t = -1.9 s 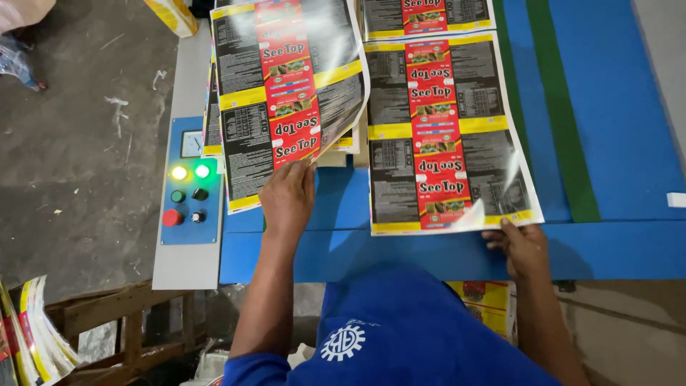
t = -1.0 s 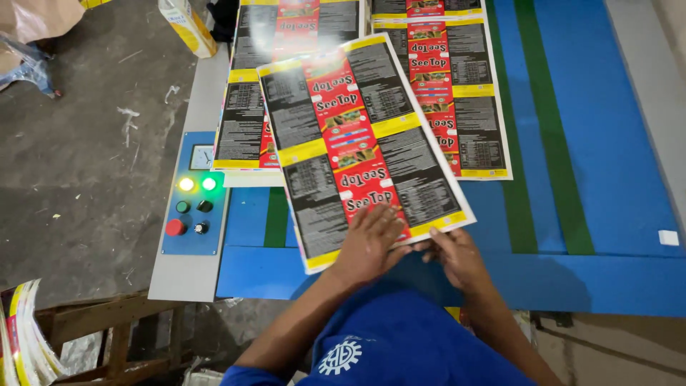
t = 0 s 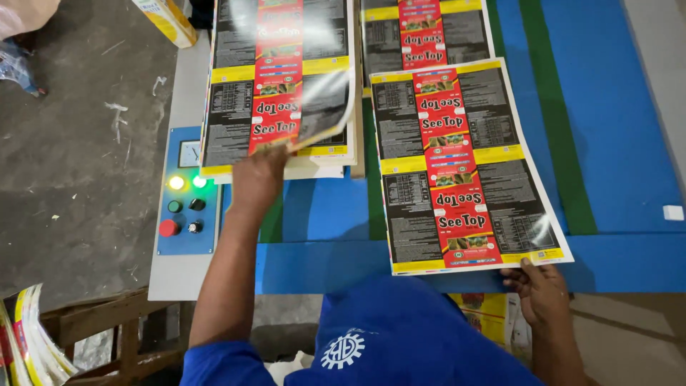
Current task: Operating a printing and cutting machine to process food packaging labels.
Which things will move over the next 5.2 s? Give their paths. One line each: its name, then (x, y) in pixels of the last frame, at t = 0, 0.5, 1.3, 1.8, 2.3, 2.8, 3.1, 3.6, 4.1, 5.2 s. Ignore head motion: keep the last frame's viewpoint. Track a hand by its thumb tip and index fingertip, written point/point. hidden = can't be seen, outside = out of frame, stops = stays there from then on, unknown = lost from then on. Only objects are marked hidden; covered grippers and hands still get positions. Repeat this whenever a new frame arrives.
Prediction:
glossy SeeTop label sheet: (449, 160) (442, 153) (393, 46) (393, 46) (393, 46) (393, 46) (393, 46) hidden hidden hidden
glossy SeeTop label sheet: (279, 70) (286, 77) (270, 74) (337, 137) (432, 144) (444, 181) (431, 163) (423, 117) (418, 22) (418, 22)
glossy SeeTop label sheet: hidden hidden hidden (237, 87) (237, 87) (241, 96) (251, 94) (264, 77) (327, 167) (452, 178)
glossy SeeTop label sheet: hidden hidden hidden hidden hidden hidden hidden hidden (276, 42) (272, 87)
left hand: (288, 156)/(284, 150) (303, 183)/(296, 174) (294, 170)/(295, 158) (375, 237)/(374, 221) (296, 183)/(289, 160) (284, 156)/(271, 159) (287, 166)/(277, 165) (240, 149)/(241, 141) (383, 237)/(387, 218) (287, 154)/(280, 157)
right hand: (525, 261)/(521, 254) (512, 256)/(508, 249) (469, 225)/(466, 213) (439, 220)/(433, 215) (527, 253)/(524, 247) (536, 282)/(533, 275) (514, 256)/(510, 253) (495, 208)/(491, 199) (417, 233)/(409, 217) (526, 272)/(523, 261)

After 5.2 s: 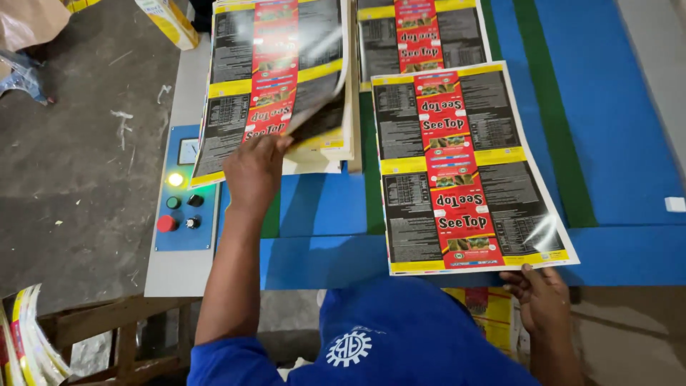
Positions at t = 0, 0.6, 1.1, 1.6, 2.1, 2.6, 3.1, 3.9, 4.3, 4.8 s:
glossy SeeTop label sheet: (450, 161) (427, 131) (409, 30) (409, 30) (409, 30) (409, 30) (409, 30) hidden hidden hidden
glossy SeeTop label sheet: (274, 78) (281, 88) (274, 90) (333, 130) (439, 135) (447, 170) (430, 157) (394, 96) stops
glossy SeeTop label sheet: hidden hidden hidden (247, 97) (278, 94) (262, 102) (260, 104) (298, 152) (359, 158) (431, 171)
left hand: (289, 144)/(282, 147) (309, 174)/(304, 168) (303, 175)/(299, 161) (397, 228)/(394, 208) (316, 197)/(311, 180) (305, 178)/(301, 177) (292, 175)/(287, 168) (392, 235)/(387, 223) (326, 179)/(321, 163) (305, 162)/(289, 141)
right hand: (527, 266)/(524, 256) (496, 234)/(493, 230) (484, 215)/(483, 203) (435, 218)/(428, 210) (535, 244)/(532, 238) (535, 271)/(531, 263) (511, 251)/(508, 246) (426, 228)/(418, 218) (481, 234)/(479, 226) (534, 264)/(535, 254)

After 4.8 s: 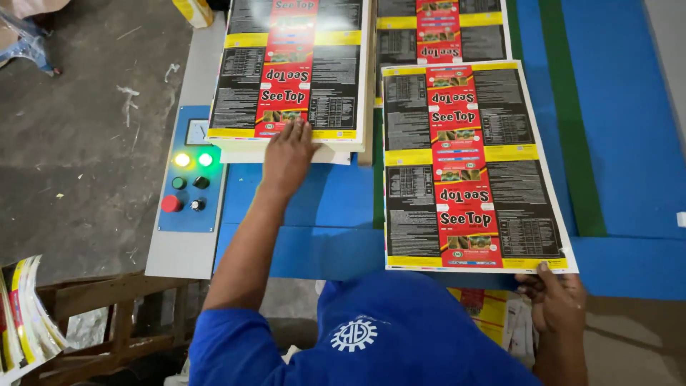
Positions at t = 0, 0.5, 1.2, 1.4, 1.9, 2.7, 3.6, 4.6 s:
glossy SeeTop label sheet: (458, 154) (459, 149) (435, 112) (428, 77) (428, 77) (428, 77) (428, 77) hidden
glossy SeeTop label sheet: (290, 40) (291, 28) (298, 71) (299, 78) (349, 116) (457, 152) (454, 122) (455, 26)
glossy SeeTop label sheet: hidden hidden hidden hidden (285, 33) (285, 33) (314, 61) (390, 128)
left hand: (319, 146)/(305, 124) (302, 115)/(297, 121) (321, 152)/(317, 155) (328, 169)/(326, 160) (412, 227)/(410, 206) (328, 140)/(316, 121) (336, 160)/(332, 158) (375, 180)/(375, 167)
right hand: (542, 264)/(544, 254) (538, 262)/(536, 254) (516, 202)/(512, 197) (510, 210)/(515, 198) (446, 211)/(437, 206) (537, 260)/(533, 252) (521, 223)/(517, 219) (486, 227)/(483, 220)

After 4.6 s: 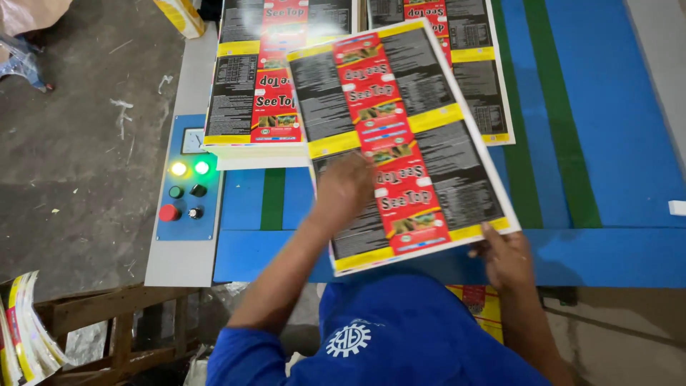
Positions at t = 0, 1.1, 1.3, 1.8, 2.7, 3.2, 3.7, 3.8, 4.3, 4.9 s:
glossy SeeTop label sheet: (385, 132) (455, 155) (447, 150) (436, 107) (449, 23) (449, 23) (449, 23) (449, 23) hidden hidden
glossy SeeTop label sheet: (280, 46) (287, 39) (302, 74) (301, 82) (413, 129) (457, 155) (452, 155) (448, 151) (436, 111) (430, 21)
glossy SeeTop label sheet: hidden hidden hidden hidden (288, 45) (288, 45) (286, 38) (286, 42) (282, 62) (305, 80)
left hand: (371, 183)/(371, 171) (312, 127)/(307, 132) (327, 159)/(323, 160) (332, 171)/(330, 168) (336, 154)/(329, 136) (322, 147)/(313, 126) (293, 106)/(291, 107) (298, 113)/(291, 116) (317, 165)/(309, 144) (358, 185)/(364, 166)
right hand: (483, 226)/(480, 220) (535, 256)/(532, 248) (527, 251)/(523, 245) (509, 198)/(502, 193) (503, 235)/(499, 229) (536, 258)/(532, 250) (529, 257)/(524, 251) (523, 254)/(519, 249) (506, 202)/(501, 196) (437, 219)/(433, 202)

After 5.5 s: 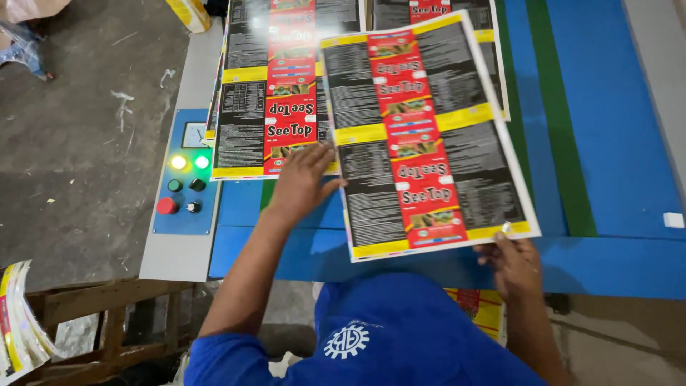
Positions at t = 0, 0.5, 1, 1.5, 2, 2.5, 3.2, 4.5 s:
glossy SeeTop label sheet: (412, 127) (460, 156) (445, 138) (418, 78) (418, 78) (418, 78) (418, 78) hidden
glossy SeeTop label sheet: (292, 71) (290, 73) (295, 85) (291, 93) (355, 117) (434, 147) (438, 163) (403, 12)
glossy SeeTop label sheet: hidden hidden hidden hidden (263, 40) (263, 40) (265, 51) (304, 114)
left hand: (341, 183)/(334, 153) (304, 141)/(300, 142) (321, 156)/(317, 157) (332, 178)/(335, 158) (392, 219)/(386, 189) (321, 155)/(300, 122) (298, 138)/(291, 144) (390, 234)/(392, 212)
right hand: (497, 235)/(494, 228) (533, 266)/(530, 256) (510, 245)/(506, 239) (498, 228)/(498, 215) (446, 219)/(441, 213) (519, 261)/(515, 256) (521, 275)/(518, 269) (415, 220)/(410, 213)

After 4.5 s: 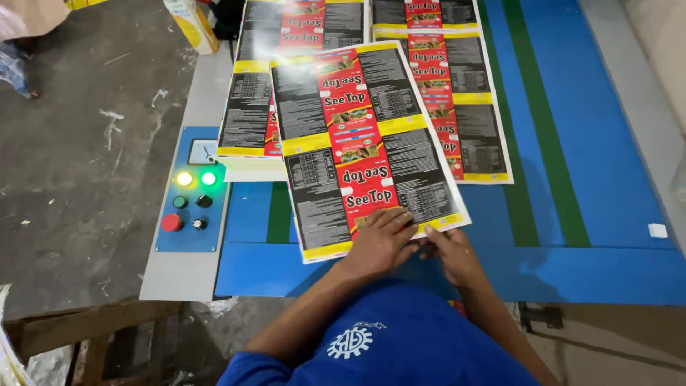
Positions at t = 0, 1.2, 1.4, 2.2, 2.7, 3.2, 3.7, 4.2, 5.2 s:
glossy SeeTop label sheet: (354, 135) (453, 169) (446, 166) (425, 40) (425, 40) (425, 40) (425, 40) (425, 40) hidden
glossy SeeTop label sheet: (294, 51) (295, 60) (304, 81) (302, 93) (362, 127) (451, 156) (452, 177) (443, 157) (431, 85)
glossy SeeTop label sheet: hidden hidden hidden hidden (280, 60) (280, 60) (296, 62) (305, 81) (314, 78)
left hand: (412, 247)/(413, 226) (314, 130)/(307, 140) (325, 158)/(320, 163) (335, 187)/(336, 178) (407, 230)/(405, 211) (330, 165)/(311, 132) (319, 147)/(315, 148) (334, 170)/(314, 174) (363, 192)/(370, 177)
right hand: (429, 233)/(424, 226) (520, 277)/(515, 271) (516, 274)/(511, 265) (494, 238)/(493, 228) (445, 227)/(436, 220) (522, 266)/(521, 257) (527, 280)/(526, 272) (516, 256)/(513, 250) (437, 224)/(432, 209)

